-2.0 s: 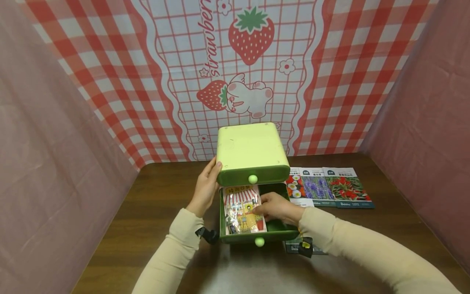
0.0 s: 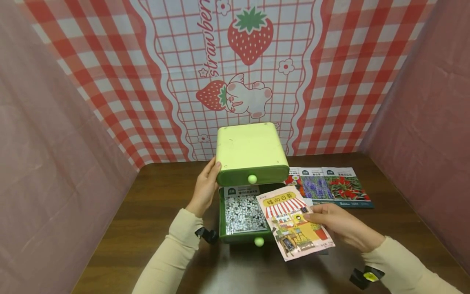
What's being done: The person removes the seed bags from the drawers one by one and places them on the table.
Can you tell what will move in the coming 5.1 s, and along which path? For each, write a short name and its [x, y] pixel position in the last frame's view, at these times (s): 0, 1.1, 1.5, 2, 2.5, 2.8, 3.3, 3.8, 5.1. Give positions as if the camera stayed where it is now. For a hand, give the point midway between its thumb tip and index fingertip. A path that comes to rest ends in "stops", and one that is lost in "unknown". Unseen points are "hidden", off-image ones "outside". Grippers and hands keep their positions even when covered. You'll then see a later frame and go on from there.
pink illustrated seed bag: [295, 222] [328, 217] [330, 219] [333, 223] [335, 224] [335, 224] [332, 214] stops
right hand: [303, 216] [343, 215] [345, 220] [349, 224] [350, 226] [350, 226] [347, 216] [317, 190] [255, 198]

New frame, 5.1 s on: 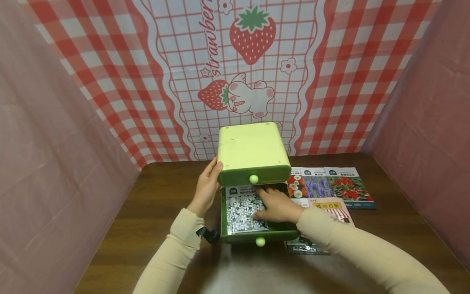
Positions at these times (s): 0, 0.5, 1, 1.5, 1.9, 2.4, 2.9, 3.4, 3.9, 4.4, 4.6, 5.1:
right hand: [257, 198] [254, 201] [255, 198] [256, 193] [257, 193] [258, 193] [258, 193] [262, 191] stops

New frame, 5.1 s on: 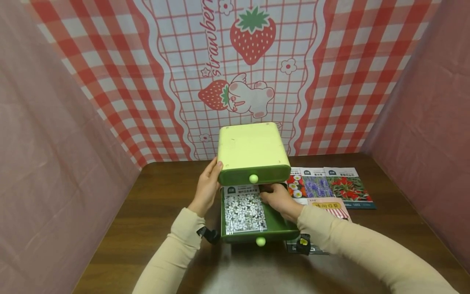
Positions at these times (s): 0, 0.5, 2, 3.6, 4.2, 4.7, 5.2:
white flower seed bag: [245, 210] [245, 210] [275, 217] hidden [367, 222] stops
right hand: [264, 190] [262, 202] [297, 206] unknown

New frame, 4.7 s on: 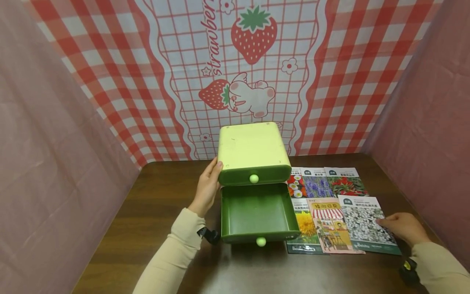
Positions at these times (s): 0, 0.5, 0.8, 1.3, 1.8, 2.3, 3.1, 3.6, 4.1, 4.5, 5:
green drawer with round knob: [259, 216] [259, 216] [259, 216] [259, 216] [259, 216] [259, 216] [259, 216] [259, 215] [258, 211] [256, 203] [254, 196]
right hand: [383, 223] [384, 225] [381, 215] [339, 199] [302, 218] [279, 245] [265, 245] [260, 238] [259, 233] [257, 220] [254, 206]

